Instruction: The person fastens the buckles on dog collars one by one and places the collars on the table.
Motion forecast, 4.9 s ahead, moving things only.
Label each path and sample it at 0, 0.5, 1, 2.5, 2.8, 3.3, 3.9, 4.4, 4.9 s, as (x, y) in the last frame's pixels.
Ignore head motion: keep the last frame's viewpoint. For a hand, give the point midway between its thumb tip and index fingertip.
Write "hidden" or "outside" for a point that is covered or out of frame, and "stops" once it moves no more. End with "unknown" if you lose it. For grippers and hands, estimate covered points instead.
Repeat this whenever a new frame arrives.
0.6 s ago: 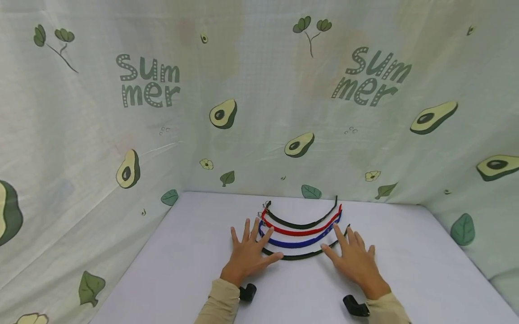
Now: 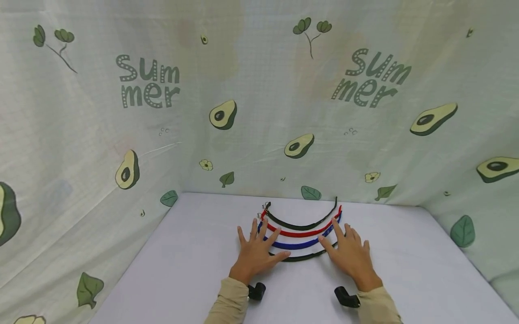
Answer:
left hand: (285, 243) (274, 232) (264, 232) (255, 247) (253, 247) (256, 239) (255, 227) stops
right hand: (330, 231) (331, 229) (339, 233) (347, 243) (346, 244) (349, 245) (350, 238) (343, 236) (340, 235)

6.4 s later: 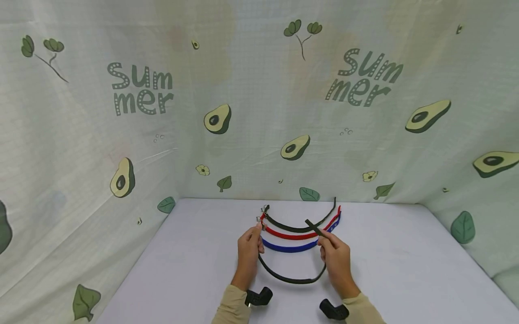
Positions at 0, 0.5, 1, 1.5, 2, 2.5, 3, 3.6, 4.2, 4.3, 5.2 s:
left hand: (265, 230) (270, 233) (275, 235) (279, 236) (283, 239) (284, 240) (287, 241) (290, 244) (290, 238) stops
right hand: (322, 236) (315, 238) (311, 238) (308, 242) (304, 243) (302, 244) (301, 245) (299, 244) (298, 244) (298, 244) (293, 244)

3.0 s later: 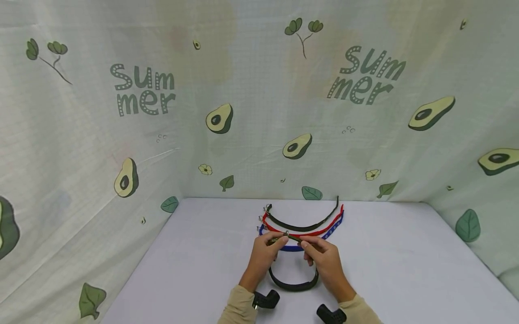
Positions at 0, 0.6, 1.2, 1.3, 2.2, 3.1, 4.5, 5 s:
dark green dog collar: (295, 287) (297, 281) (298, 278) (298, 278) (298, 281) (295, 276) stops

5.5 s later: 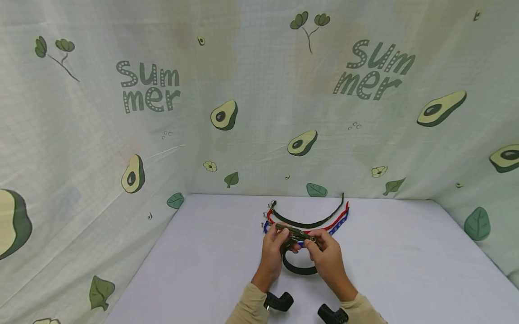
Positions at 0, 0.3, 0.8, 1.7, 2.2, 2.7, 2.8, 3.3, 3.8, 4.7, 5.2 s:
left hand: (292, 231) (302, 236) (305, 238) (304, 236) (301, 233) (300, 233) (301, 233) (301, 235) (303, 235) (298, 234) (295, 232)
right hand: (309, 242) (312, 240) (313, 233) (311, 231) (315, 225) (314, 228) (315, 228) (316, 230) (315, 234) (311, 234) (309, 235)

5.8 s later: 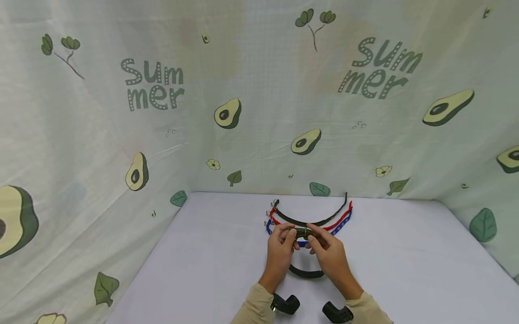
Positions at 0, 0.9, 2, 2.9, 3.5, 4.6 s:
left hand: (297, 231) (295, 229) (290, 227) (306, 237) stops

